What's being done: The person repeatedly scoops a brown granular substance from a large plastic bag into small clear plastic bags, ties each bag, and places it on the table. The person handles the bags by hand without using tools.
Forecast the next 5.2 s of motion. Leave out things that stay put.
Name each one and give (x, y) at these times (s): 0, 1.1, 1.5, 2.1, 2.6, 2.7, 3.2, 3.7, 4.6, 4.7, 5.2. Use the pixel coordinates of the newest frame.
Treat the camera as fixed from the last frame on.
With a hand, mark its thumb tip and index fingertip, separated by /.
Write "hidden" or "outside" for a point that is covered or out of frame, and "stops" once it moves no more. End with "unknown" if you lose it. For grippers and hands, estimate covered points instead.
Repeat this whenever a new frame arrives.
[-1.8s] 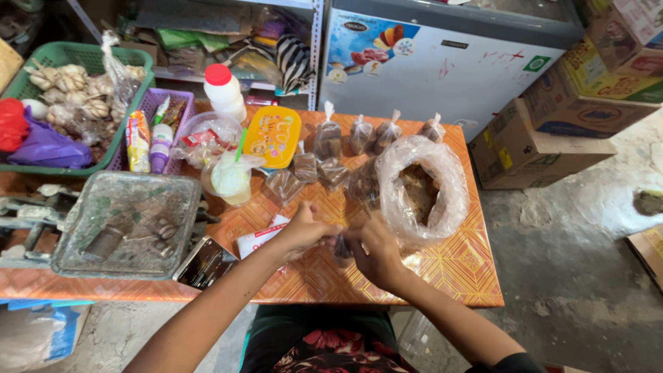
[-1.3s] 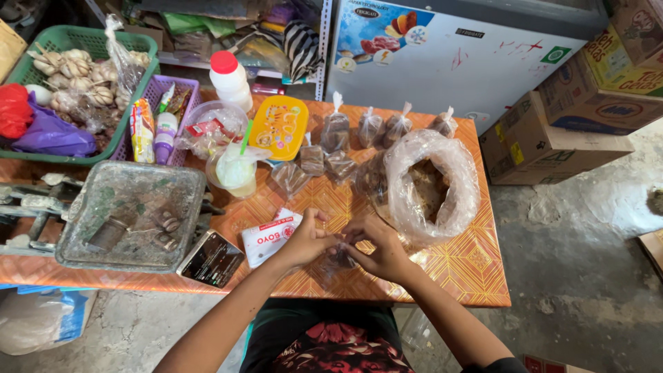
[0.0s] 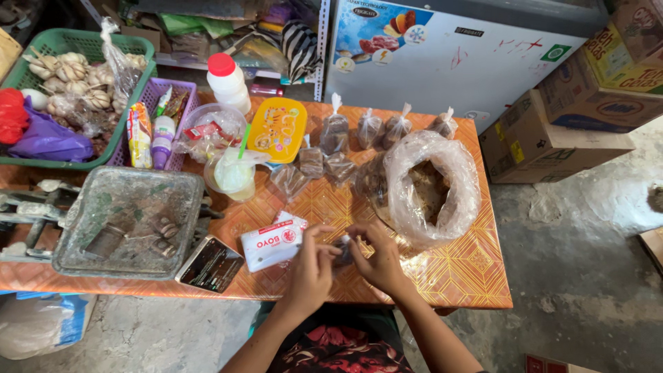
small knotted clear bag of brown sugar: (343, 254) (348, 260) (341, 264) (335, 271) (338, 266) (340, 265) (338, 264) (337, 268) (346, 200) (351, 179) (360, 146)
left hand: (329, 249)/(328, 230) (349, 247)/(349, 244) (346, 248)/(346, 245) (342, 254)/(339, 252) (349, 265)/(345, 253) (354, 258)/(348, 254) (353, 259)/(349, 258) (353, 261)/(350, 261) (327, 263)/(309, 236) (316, 267)/(302, 243) (291, 274)/(290, 259)
right hand: (350, 241)/(351, 231) (357, 250)/(359, 245) (353, 252)/(354, 248) (347, 260)/(349, 251) (351, 261)/(356, 252) (349, 259)/(356, 253) (351, 254)/(353, 256) (348, 257)/(351, 259) (370, 172)/(369, 174) (367, 147)/(369, 152) (377, 116)/(385, 115)

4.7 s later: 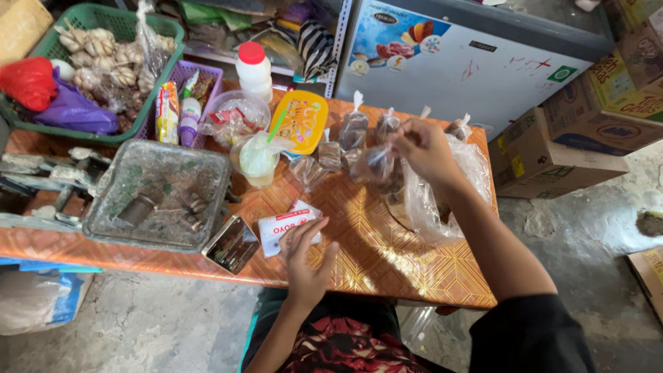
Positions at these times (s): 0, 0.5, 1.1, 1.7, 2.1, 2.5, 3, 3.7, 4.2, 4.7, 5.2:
small knotted clear bag of brown sugar: (374, 166) (379, 139) (380, 145) stops
small open clear plastic bag: hidden hidden hidden hidden hidden hidden (306, 224) (355, 197) (379, 210) (369, 232) (364, 252)
white BOYO pack of plastic bags: (285, 230) (285, 230) (289, 229) (286, 228) (288, 229) (287, 231) (282, 234) (307, 228) (286, 234) stops
left hand: (336, 245)/(324, 221) (309, 251)/(309, 237) (311, 264)/(315, 247) (305, 239)/(307, 220) (308, 243)/(312, 209) (307, 243)/(307, 205) (305, 245)/(311, 217) (318, 245)/(320, 230) (344, 226)/(335, 192) (360, 232)/(355, 228) (362, 245)/(352, 242)
right hand: (393, 137)/(394, 142) (399, 111)/(406, 111) (341, 178)/(342, 175) (316, 226)/(319, 228) (320, 226)/(319, 223) (311, 228)/(315, 224) (312, 232)/(316, 227) (387, 186)/(391, 192) (401, 195)/(405, 194) (377, 242)/(380, 228) (389, 243)/(397, 248)

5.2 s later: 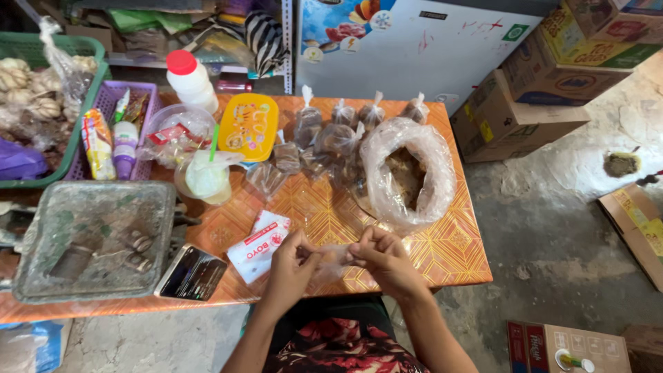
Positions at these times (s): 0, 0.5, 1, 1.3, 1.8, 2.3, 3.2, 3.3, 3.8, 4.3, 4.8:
small open clear plastic bag: (330, 261) (340, 246) (338, 245) (337, 215) (313, 226) (308, 235) (308, 240) (313, 237) (337, 222) (343, 221) (337, 215)
brown sugar chunk: hidden hidden hidden hidden hidden (401, 154) (313, 237) (316, 236) (325, 231) (335, 228) hidden
left hand: (328, 254)/(317, 253) (329, 250)/(318, 240) (324, 244)/(315, 232) (319, 236)/(327, 228) (310, 243)/(310, 233) (310, 244)/(307, 234) (316, 249)/(312, 216) (312, 246)/(313, 215) (307, 233)/(307, 213) (325, 237)/(323, 226) (323, 232)/(318, 223)
right hand: (354, 247)/(363, 251) (354, 234)/(362, 219) (352, 232)/(362, 227) (360, 234)/(362, 224) (404, 172)/(411, 148) (400, 162)/(407, 148) (314, 243)/(313, 226) (312, 249)/(315, 230) (345, 229)/(340, 218) (335, 234)/(340, 222) (327, 222)/(333, 213)

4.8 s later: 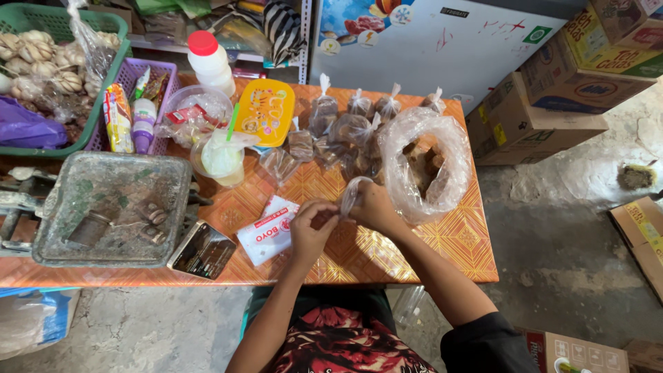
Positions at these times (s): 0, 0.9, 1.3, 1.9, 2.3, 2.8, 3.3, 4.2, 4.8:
small open clear plastic bag: (351, 201) (333, 202) (337, 204) (332, 197) (327, 201) (312, 202) (313, 208) (318, 207) (315, 211)
brown sugar chunk: hidden hidden (426, 146) (415, 150) (386, 171) (317, 205) hidden hidden hidden
left hand: (337, 217)/(332, 208) (317, 207)/(316, 203) (318, 209)/(318, 200) (327, 216)/(331, 199) (327, 209)/(325, 194) (306, 213)/(307, 189) (307, 207)/(309, 190) (310, 210)/(313, 190) (310, 212)/(313, 195)
right hand: (340, 208)/(347, 200) (338, 210)/(340, 196) (428, 150)/(429, 143) (413, 149)/(422, 149) (382, 179)/(388, 161) (318, 218)/(317, 197) (314, 218)/(315, 200) (433, 158)/(438, 159) (413, 162)/(436, 146)

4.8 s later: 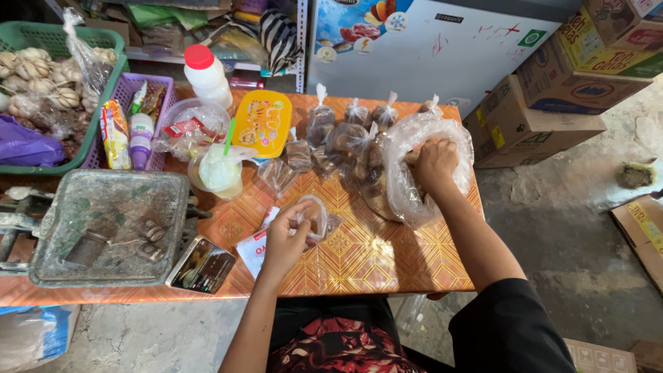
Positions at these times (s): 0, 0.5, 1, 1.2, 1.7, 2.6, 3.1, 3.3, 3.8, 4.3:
small open clear plastic bag: (313, 221) (314, 219) (317, 221) (318, 223) (338, 220) (311, 226) (321, 228) (333, 225) (346, 200) (336, 219)
brown sugar chunk: hidden hidden (413, 151) (419, 164) (364, 204) hidden hidden hidden hidden hidden
left hand: (308, 222)/(311, 204) (308, 219)/(311, 203) (304, 216)/(311, 212) (310, 217)/(317, 219) (328, 216)/(338, 200) (306, 220)/(316, 200) (311, 210)/(320, 199) (321, 209)/(334, 198) (342, 234)/(314, 195) (309, 225)/(328, 219)
right hand: (411, 168)/(434, 151) (412, 147)/(414, 144) (404, 152)/(417, 147) (426, 164)/(439, 151) (378, 211)/(377, 189) (317, 227)/(310, 216) (336, 234)/(325, 222) (332, 238)/(334, 227) (357, 192)/(354, 204) (370, 207)/(359, 209)

